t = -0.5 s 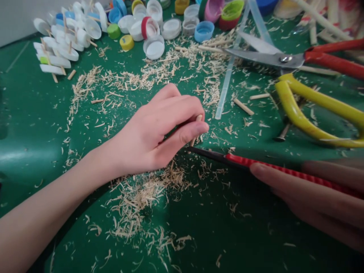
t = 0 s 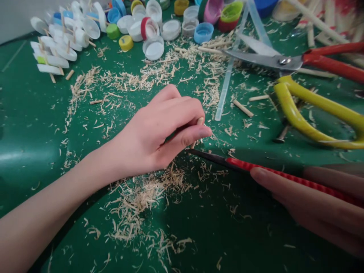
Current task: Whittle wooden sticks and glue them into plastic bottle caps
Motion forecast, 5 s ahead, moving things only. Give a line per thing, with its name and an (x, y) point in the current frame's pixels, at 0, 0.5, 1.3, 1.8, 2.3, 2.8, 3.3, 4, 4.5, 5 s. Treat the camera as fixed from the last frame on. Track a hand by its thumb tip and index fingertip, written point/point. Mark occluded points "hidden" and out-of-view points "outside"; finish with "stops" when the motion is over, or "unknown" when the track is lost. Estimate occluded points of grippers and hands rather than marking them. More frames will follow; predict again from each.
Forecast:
short wooden stick: (197, 133) (195, 133) (182, 160) (150, 161) (145, 169) (144, 163) (144, 163) (145, 159) stops
red utility knife: hidden (269, 169) (248, 179) (220, 177) (195, 175) (189, 171) (188, 175) (187, 168) (189, 171) (188, 168)
left hand: (206, 128)/(191, 142) (207, 128)/(185, 139) (197, 141)/(180, 150) (152, 144)/(152, 151) (147, 151)/(149, 156) (142, 143)/(145, 153) (145, 143)/(146, 153) (146, 141)/(145, 151) (148, 140)/(142, 153) (149, 141)/(136, 153)

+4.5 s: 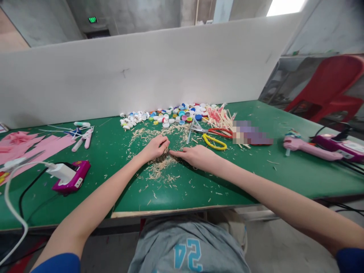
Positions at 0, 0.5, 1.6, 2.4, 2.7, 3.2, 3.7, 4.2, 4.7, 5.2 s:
short wooden stick: (167, 149) (167, 149) (166, 149) (165, 148) (164, 148) (165, 149) (164, 144) (164, 143) (175, 144) (171, 138)
red utility knife: (180, 155) (180, 154) (178, 152) (179, 153) (178, 152) (178, 154) (188, 146) (191, 149) (200, 150) (200, 150)
left hand: (169, 142)/(166, 148) (169, 142)/(164, 148) (169, 142)/(165, 147) (168, 141)/(166, 147) (167, 141)/(165, 147) (167, 140)/(166, 146) (164, 135)/(165, 142) (165, 136)/(166, 142) (174, 142)/(172, 142) (168, 137)/(167, 140)
right hand: (188, 156)/(170, 152) (186, 156)/(172, 151) (184, 154)/(168, 149) (186, 154)/(170, 150) (185, 154)/(168, 149) (182, 155)/(168, 151) (188, 148)/(177, 142) (185, 147)/(178, 139) (180, 151)/(179, 145) (196, 133)/(195, 136)

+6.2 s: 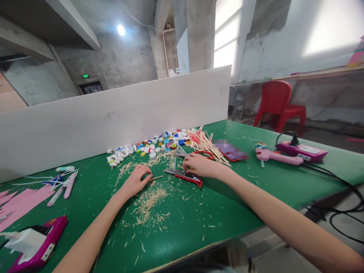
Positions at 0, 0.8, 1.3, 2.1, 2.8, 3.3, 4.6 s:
yellow bottle cap: (143, 154) (143, 154) (142, 152) (150, 137) (157, 186) (158, 196) (158, 194)
metal nail: hidden hidden hidden hidden (164, 172) (165, 182) (155, 189)
left hand: (152, 176)/(152, 177) (145, 156)/(143, 151) (142, 155)/(141, 152) (152, 140)/(152, 134) (154, 184)/(153, 183) (161, 202)/(157, 196) (156, 199)/(156, 194)
right hand: (187, 171)/(187, 172) (182, 149)/(179, 147) (168, 141)/(161, 139) (171, 127)/(173, 124) (161, 152)/(165, 159) (164, 161)/(170, 166) (147, 169)/(158, 179)

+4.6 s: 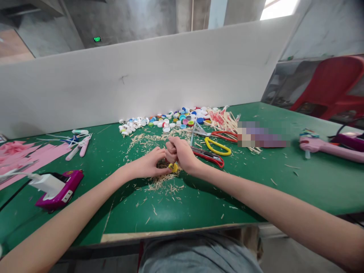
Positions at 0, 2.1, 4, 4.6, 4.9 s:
yellow bottle cap: (174, 167) (173, 169) (173, 169) (170, 165) (168, 162)
left hand: (171, 171)/(171, 167) (175, 153)/(173, 159) (173, 157)/(170, 162) (180, 164)/(177, 167) (176, 161)/(173, 162)
right hand: (167, 137)/(178, 150) (136, 145)/(149, 157) (140, 146)/(145, 155) (176, 149)/(184, 158) (177, 162)/(186, 164)

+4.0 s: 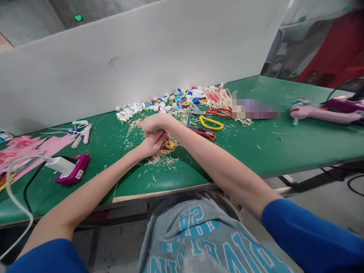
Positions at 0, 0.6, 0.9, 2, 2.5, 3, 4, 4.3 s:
short wooden stick: hidden hidden hidden (166, 132) (166, 132) (165, 128) (162, 117) (161, 119)
yellow bottle cap: (169, 145) (166, 141) (165, 139) hidden (150, 124) (153, 127) stops
left hand: (169, 134)/(167, 139) (176, 140)/(174, 143) (172, 138)/(170, 139) (140, 119)/(140, 125) (153, 126)/(153, 125) (156, 131)/(156, 124) (159, 131)/(155, 123) (158, 130)/(155, 123)
right hand: (138, 127)/(143, 136) (172, 127)/(180, 135) (172, 138)/(182, 140) (199, 105)/(204, 110) (195, 115)/(198, 117) (161, 132)/(161, 131) (165, 113)/(168, 114) (164, 116)/(167, 117)

